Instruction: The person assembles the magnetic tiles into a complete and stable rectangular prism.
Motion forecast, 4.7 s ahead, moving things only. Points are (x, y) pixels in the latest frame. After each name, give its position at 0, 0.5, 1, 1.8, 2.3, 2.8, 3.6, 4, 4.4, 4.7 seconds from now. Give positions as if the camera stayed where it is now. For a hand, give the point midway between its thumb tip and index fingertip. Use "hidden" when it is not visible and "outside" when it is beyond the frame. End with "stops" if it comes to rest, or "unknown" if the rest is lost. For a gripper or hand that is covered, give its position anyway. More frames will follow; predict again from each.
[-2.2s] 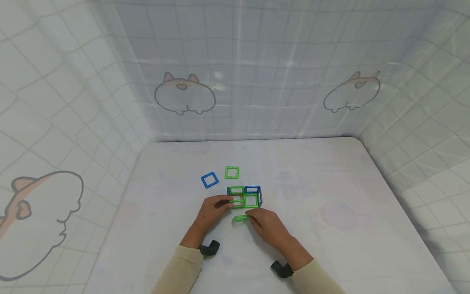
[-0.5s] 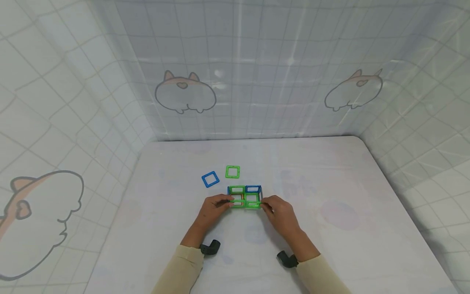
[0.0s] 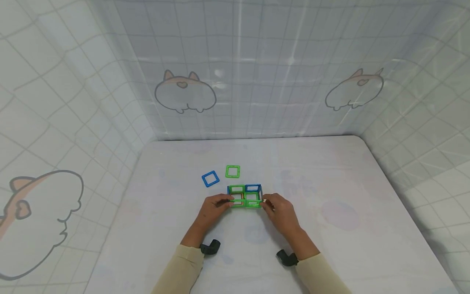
left hand: (227, 204) (227, 203) (227, 203) (226, 203) (226, 203) (226, 202) (245, 202) (243, 205) stops

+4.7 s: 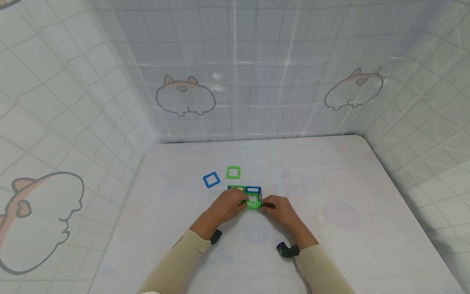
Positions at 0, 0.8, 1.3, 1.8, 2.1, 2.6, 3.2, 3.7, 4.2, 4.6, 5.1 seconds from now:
left hand: (242, 206) (241, 205) (240, 204) (229, 189) (227, 192) (227, 194) (225, 196) (226, 197) (226, 197) (226, 189) (238, 191)
right hand: (254, 210) (253, 209) (252, 208) (252, 208) (252, 208) (252, 208) (253, 207) (261, 191) (250, 188) (251, 186) (243, 192)

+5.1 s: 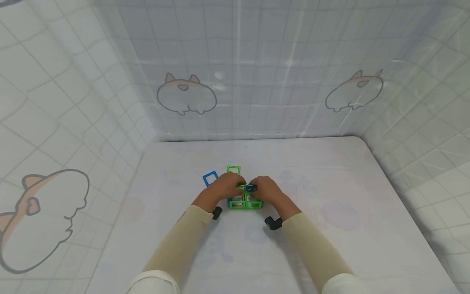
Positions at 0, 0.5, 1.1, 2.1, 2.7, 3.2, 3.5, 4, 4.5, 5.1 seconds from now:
blue square magnetic tile: (211, 178) (211, 178) (211, 178) (211, 178) (212, 178) (213, 181) (213, 183) (220, 180) (232, 188) (237, 196)
left hand: (239, 191) (234, 196) (235, 196) (217, 175) (205, 178) (204, 182) (205, 184) (213, 183) (226, 191) (230, 199)
right hand: (244, 192) (245, 194) (246, 193) (252, 184) (260, 185) (262, 186) (261, 185) (260, 194) (256, 198) (254, 198)

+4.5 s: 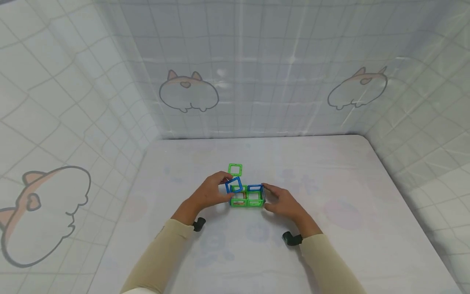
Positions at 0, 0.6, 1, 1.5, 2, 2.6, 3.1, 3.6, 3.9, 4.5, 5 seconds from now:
blue square magnetic tile: (234, 185) (239, 193) (239, 194) (239, 194) (239, 193) (243, 189) stops
left hand: (227, 188) (232, 196) (232, 196) (232, 196) (231, 190) (222, 176) (223, 173) (224, 170) (226, 169) (228, 174) (230, 175)

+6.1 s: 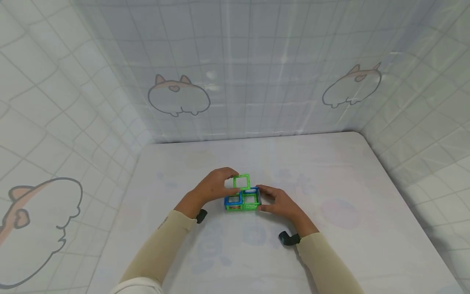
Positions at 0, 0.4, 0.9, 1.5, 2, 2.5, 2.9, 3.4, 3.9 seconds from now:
green square magnetic tile: (242, 182) (244, 185) (249, 192) (250, 197) stops
left hand: (232, 184) (235, 188) (241, 195) (241, 200) stops

